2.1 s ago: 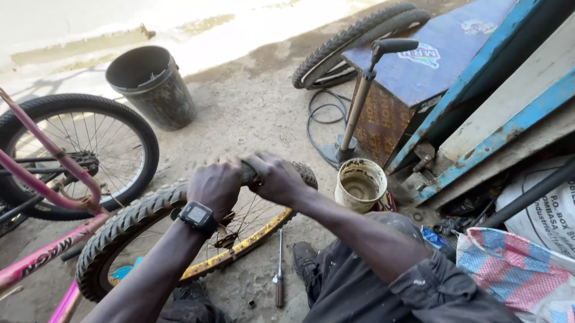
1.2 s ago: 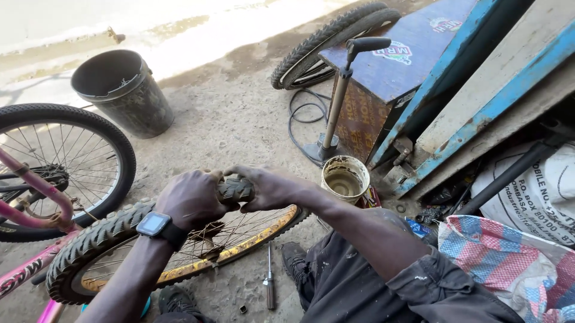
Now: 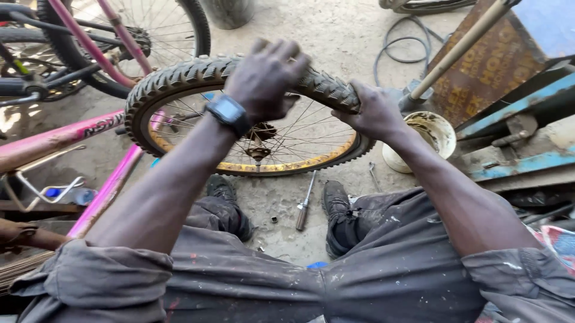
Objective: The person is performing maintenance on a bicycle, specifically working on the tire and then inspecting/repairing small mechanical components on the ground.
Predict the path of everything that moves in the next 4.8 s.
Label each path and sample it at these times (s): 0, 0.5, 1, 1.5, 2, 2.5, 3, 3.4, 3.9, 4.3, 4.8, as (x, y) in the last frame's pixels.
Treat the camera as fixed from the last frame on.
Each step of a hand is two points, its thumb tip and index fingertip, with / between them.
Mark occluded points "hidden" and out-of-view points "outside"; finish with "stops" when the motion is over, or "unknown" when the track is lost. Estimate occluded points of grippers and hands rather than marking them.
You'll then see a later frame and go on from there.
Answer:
bicycle wheel with yellow rim and knobby tire: (255, 127) (269, 120) (259, 128) (262, 130) (255, 121) (248, 132) (257, 139) (254, 128) (247, 148) (237, 169) (221, 161)
left hand: (294, 100)/(305, 63) (280, 85)/(267, 61) (268, 101)/(243, 87) (277, 117)/(272, 82) (268, 90)/(265, 49) (282, 112)/(274, 94) (297, 125)/(286, 94) (300, 99)/(291, 67) (263, 171)/(246, 152) (228, 172)/(227, 158) (214, 170)/(205, 155)
right hand: (333, 115)/(346, 91) (317, 98)/(329, 51) (328, 123)/(330, 102) (317, 127)/(321, 106) (322, 101)/(328, 74) (307, 119)/(311, 97) (303, 128)/(308, 98) (308, 101)/(320, 81) (282, 132)/(271, 76) (234, 164)/(230, 134) (229, 155)/(235, 131)

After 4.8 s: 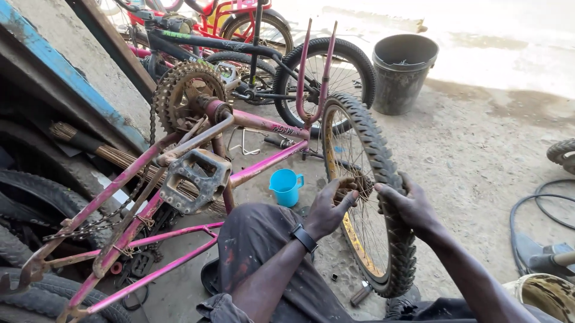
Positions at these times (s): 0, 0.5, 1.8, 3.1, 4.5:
bicycle wheel with yellow rim and knobby tire: (365, 188) (365, 186) (392, 157) (393, 92) (211, 195)
left hand: (358, 191)/(354, 179) (361, 197)/(358, 183) (375, 137)/(364, 119) (374, 137)/(368, 109) outside
right hand: (377, 186)/(385, 176) (376, 181)/(383, 186) (403, 218)/(404, 202) (408, 117)/(383, 85) (356, 112)/(276, 127)

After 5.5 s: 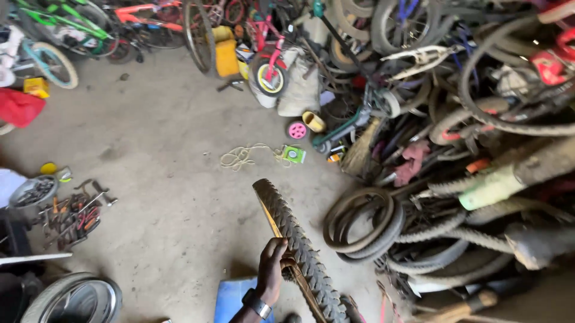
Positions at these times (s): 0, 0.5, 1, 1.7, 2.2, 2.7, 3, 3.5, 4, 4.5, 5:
bicycle wheel with yellow rim and knobby tire: (296, 260) (251, 202) (229, 141) (185, 39) (173, 21) (165, 19) (175, 23) (185, 21) (185, 21) hidden hidden
left hand: (284, 241)/(290, 246) (237, 186)/(239, 185) (201, 88)/(196, 90) outside outside outside outside outside outside outside outside

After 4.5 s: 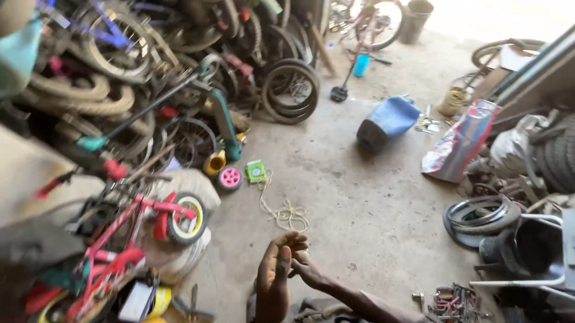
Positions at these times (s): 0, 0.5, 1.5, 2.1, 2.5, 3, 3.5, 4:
left hand: (283, 247)/(298, 234) (317, 150)/(319, 138) (338, 85)/(342, 93) (381, 20)/(385, 26) outside/(371, 1) outside outside outside
right hand: (288, 257)/(280, 253) (317, 145)/(297, 149) (377, 94)/(373, 97) (403, 11)/(399, 13) (392, 1)/(389, 3) outside outside outside

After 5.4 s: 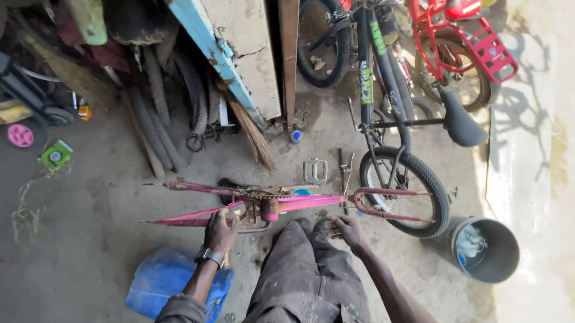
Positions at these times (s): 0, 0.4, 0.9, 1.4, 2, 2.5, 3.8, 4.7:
pink bicycle frame: (269, 206) (270, 227) (259, 223) (246, 201) (247, 182) (260, 174) (254, 133) (247, 127)
left hand: (236, 219)/(227, 212) (257, 201)/(250, 205) (246, 208)/(238, 210) unknown
right hand: (331, 217)/(326, 219) (320, 197)/(315, 208) (299, 187)/(295, 190) (282, 153)/(281, 157) (275, 138)/(277, 137) (301, 140)/(297, 140) (305, 137)/(311, 127) (314, 215)/(318, 217)

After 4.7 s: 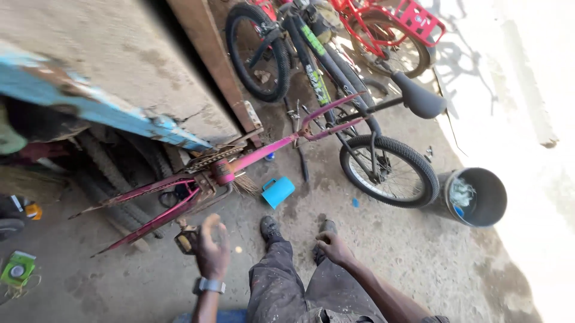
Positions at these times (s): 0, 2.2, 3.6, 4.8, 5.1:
blue plastic jerrycan: (220, 318) outside (24, 277) (44, 249) (44, 249)
left hand: (220, 225)/(215, 217) outside outside/(13, 322) outside outside

